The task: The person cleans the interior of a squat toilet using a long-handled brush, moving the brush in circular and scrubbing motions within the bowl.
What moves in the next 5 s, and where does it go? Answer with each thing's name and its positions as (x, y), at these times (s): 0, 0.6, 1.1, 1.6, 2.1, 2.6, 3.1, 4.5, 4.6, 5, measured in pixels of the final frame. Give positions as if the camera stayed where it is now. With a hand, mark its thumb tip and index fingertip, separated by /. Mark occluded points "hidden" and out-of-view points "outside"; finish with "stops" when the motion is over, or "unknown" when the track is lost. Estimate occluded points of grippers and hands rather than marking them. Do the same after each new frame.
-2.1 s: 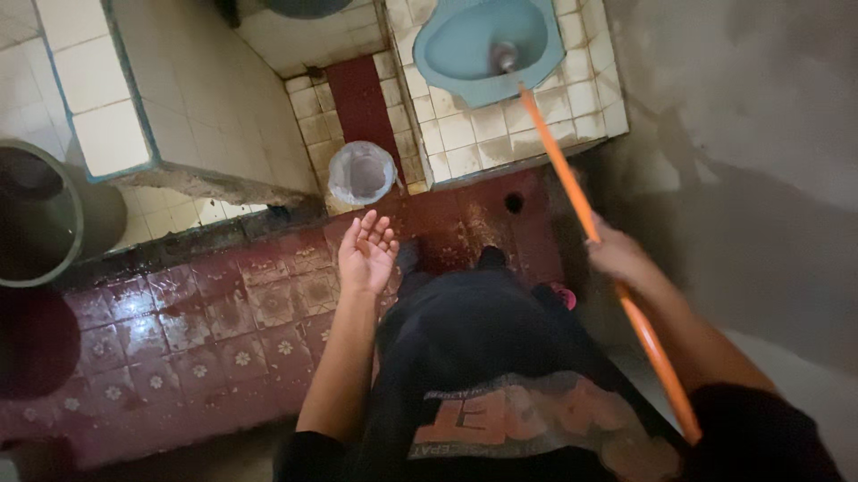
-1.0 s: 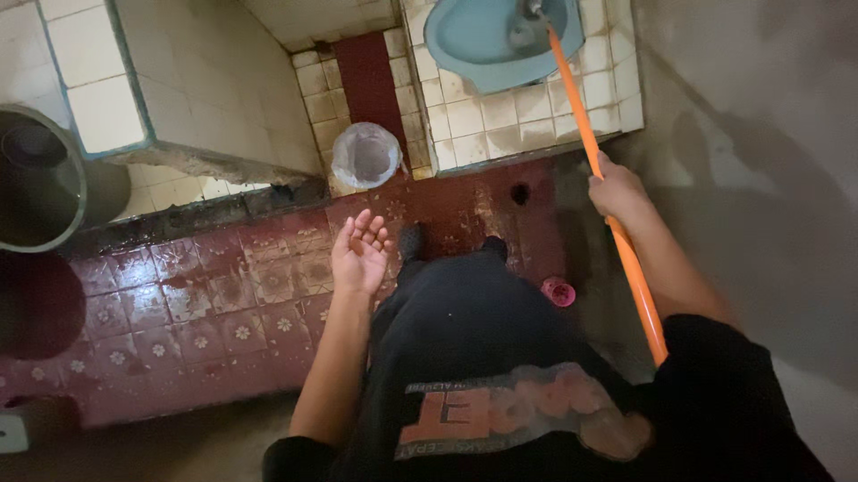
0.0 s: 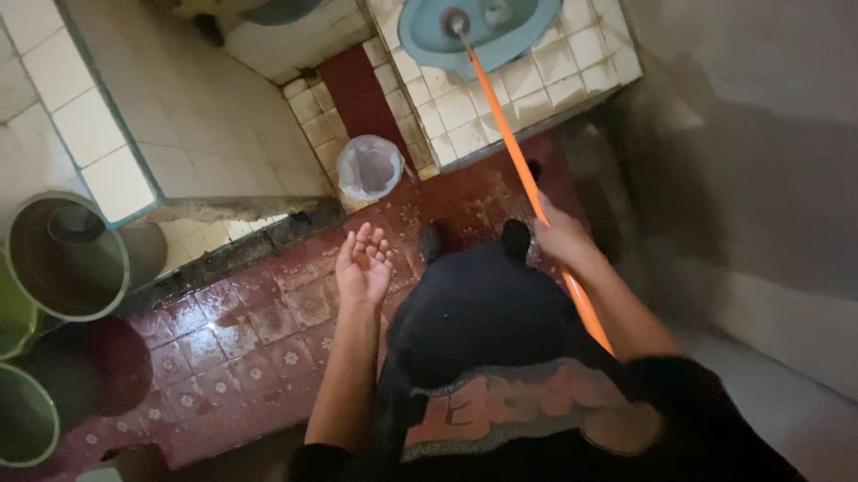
long orange-handled toilet brush: (528, 185) (521, 186) (598, 190) (543, 212) (477, 240) (487, 214) (489, 221) (498, 227) (500, 226) (488, 222)
left hand: (351, 234)/(367, 227) (368, 226)/(385, 219) (395, 234)/(411, 227) (372, 267)/(388, 257) (321, 314)/(337, 292) (320, 339)/(332, 314) (337, 314)/(350, 293) (342, 294)/(355, 276) (341, 290)/(355, 273) (339, 297)/(352, 280)
right hand: (537, 221)/(543, 189) (526, 211)/(529, 181) (605, 253)/(615, 214) (578, 290)/(581, 241) (506, 265)/(497, 237) (491, 225)/(481, 211) (499, 215)/(519, 226) (505, 242)/(496, 223) (505, 238)/(497, 219) (479, 230)/(468, 205)

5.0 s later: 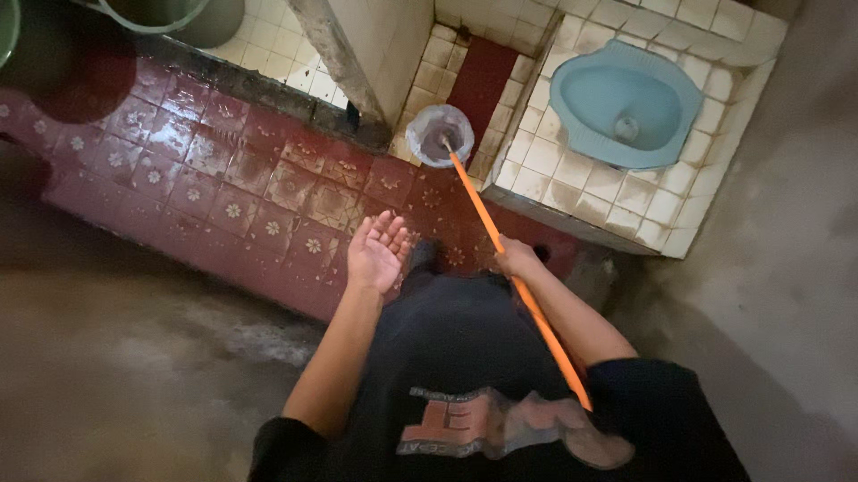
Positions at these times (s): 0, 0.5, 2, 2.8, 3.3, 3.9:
long orange-handled toilet brush: (507, 258) (518, 261) (591, 236) (572, 219) (676, 234) (587, 211)
left hand: (366, 220)/(386, 215) (358, 218)/(377, 212) (413, 193)/(432, 193) stops
right hand: (496, 259)/(501, 234) (510, 271)/(512, 251) (585, 237)/(596, 216) (570, 222)/(582, 206) (664, 234)/(680, 220) (580, 218)/(602, 193)

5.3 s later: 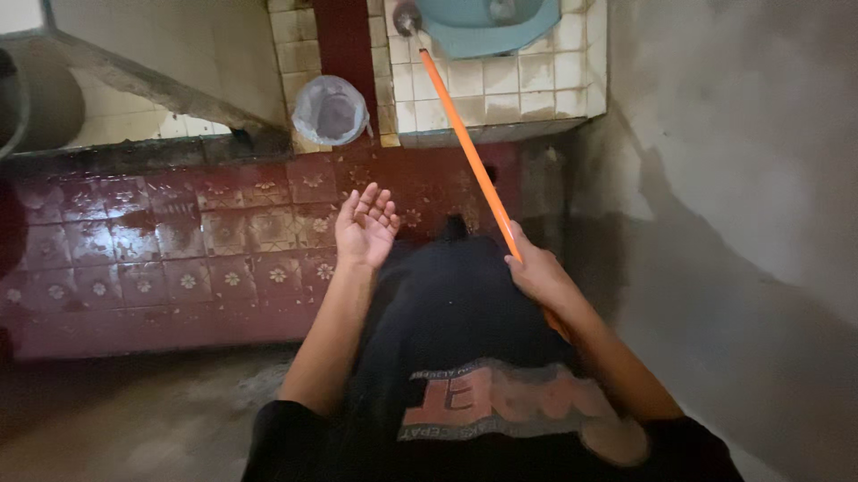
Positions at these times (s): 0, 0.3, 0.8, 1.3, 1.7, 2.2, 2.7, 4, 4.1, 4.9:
long orange-handled toilet brush: (483, 181) (505, 203) (489, 187) (448, 219) (439, 211) (445, 244) (437, 254) (470, 234) (476, 238) (559, 211)
left hand: (354, 193)/(373, 188) (351, 198)/(370, 192) (336, 205)/(354, 198) (299, 225)/(315, 216) (285, 227)/(302, 219) (274, 190)/(292, 185) (282, 184)/(299, 180) (330, 145)/(349, 145) (334, 146)/(353, 147) (378, 153)/(395, 154)
right hand: (511, 260)/(521, 221) (544, 296)/(548, 251) (514, 254)/(519, 213) (459, 244)/(456, 208) (439, 218)/(438, 194) (445, 266)/(448, 234) (442, 276)/(443, 242) (465, 287)/(485, 250) (471, 287)/(490, 251) (548, 236)/(567, 214)

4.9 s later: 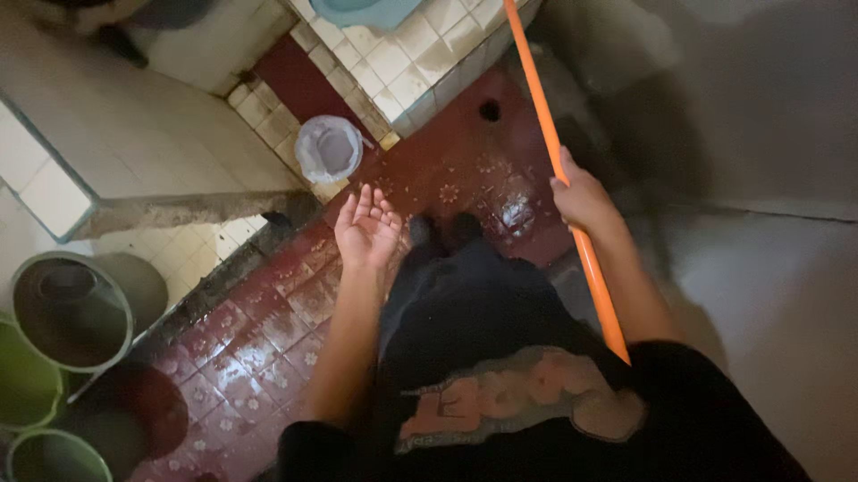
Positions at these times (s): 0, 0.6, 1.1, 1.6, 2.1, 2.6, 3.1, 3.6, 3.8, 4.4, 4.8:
long orange-handled toilet brush: (554, 151) (543, 150) (504, 202) (502, 181) (508, 180) (507, 178) (527, 192) (457, 241) (458, 237) (437, 204) (440, 206)
left hand: (350, 197)/(365, 189) (347, 201)/(362, 195) (332, 206)/(347, 201) (335, 210)/(353, 206) (338, 215)/(353, 209) (331, 222)/(345, 217) (318, 225)/(331, 219) (315, 234)/(326, 227) (304, 241)/(316, 234) (293, 249)/(304, 242) (299, 239)/(310, 232)
right hand: (553, 183)/(565, 148) (536, 175)/(550, 139) (508, 258)/(522, 219) (500, 205)/(510, 171) (508, 201)/(518, 166) (507, 204)/(517, 168) (530, 237)/(538, 197) (484, 286)/(479, 251) (462, 255)/(457, 225) (438, 211)/(434, 196) (439, 212)/(432, 190)

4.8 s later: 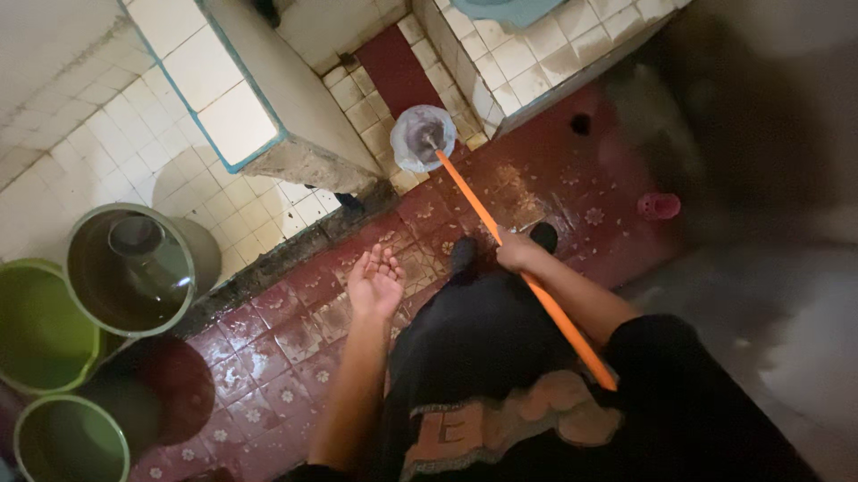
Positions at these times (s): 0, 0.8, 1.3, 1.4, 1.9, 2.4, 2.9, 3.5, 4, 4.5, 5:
long orange-handled toilet brush: (504, 244) (516, 292) (508, 263) (509, 251) (545, 160) (525, 150) (522, 145) (584, 96) (597, 75) (521, 133) (504, 149)
left hand: (365, 255)/(376, 250) (366, 257)/(378, 252) (368, 255)/(380, 249) (368, 255)/(379, 249) (374, 255)/(386, 250) (370, 251)/(382, 244) (372, 246)/(384, 239) (374, 246)/(387, 240) (375, 240)/(388, 234) stops
right hand: (502, 250)/(498, 226) (522, 323)/(522, 284) (531, 315)/(532, 275) (530, 300)/(532, 258) (536, 166)/(532, 138) (529, 164)/(532, 132) (528, 172)/(532, 136) (577, 109)/(577, 87) (594, 81)/(596, 49) (515, 149)/(515, 130) (504, 174)/(508, 145)

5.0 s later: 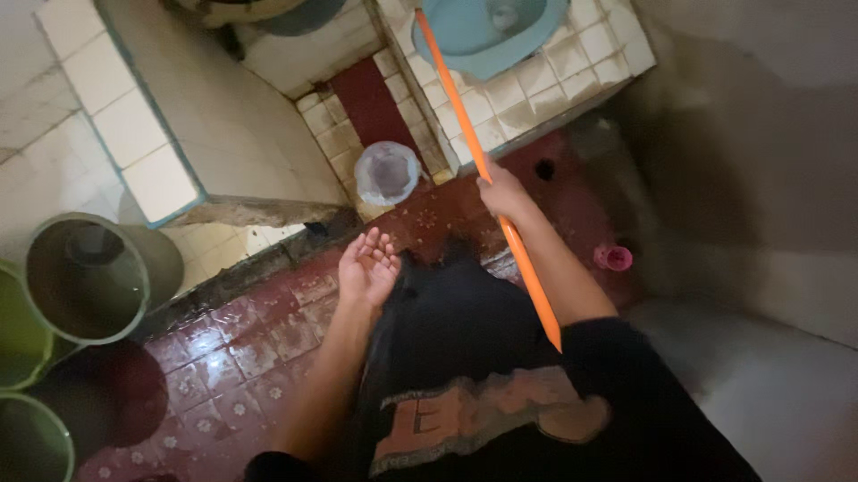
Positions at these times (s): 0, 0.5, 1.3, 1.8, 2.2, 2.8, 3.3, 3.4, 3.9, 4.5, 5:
long orange-handled toilet brush: (481, 163) (469, 169) (480, 159) (458, 176) (474, 162) (465, 177) (466, 166) (469, 180) (499, 236) (494, 282) (485, 253)
left hand: (361, 237)/(373, 234) (350, 241)/(361, 237) (343, 251)/(353, 246) (347, 242)/(359, 238) (351, 243)/(363, 240) (350, 235)/(361, 231) (353, 234)/(365, 231) (354, 234)/(366, 230) (353, 237)/(365, 233) (338, 247)/(350, 243) (336, 250)/(348, 245)
right hand: (481, 185)/(485, 160) (477, 200)/(481, 170) (482, 183)/(487, 149) (470, 210)/(475, 178) (483, 198)/(489, 162) (482, 220)/(483, 185) (474, 198)/(477, 163) (479, 212)/(482, 177) (512, 271)/(514, 233) (529, 344)/(522, 301) (507, 306)/(510, 263)

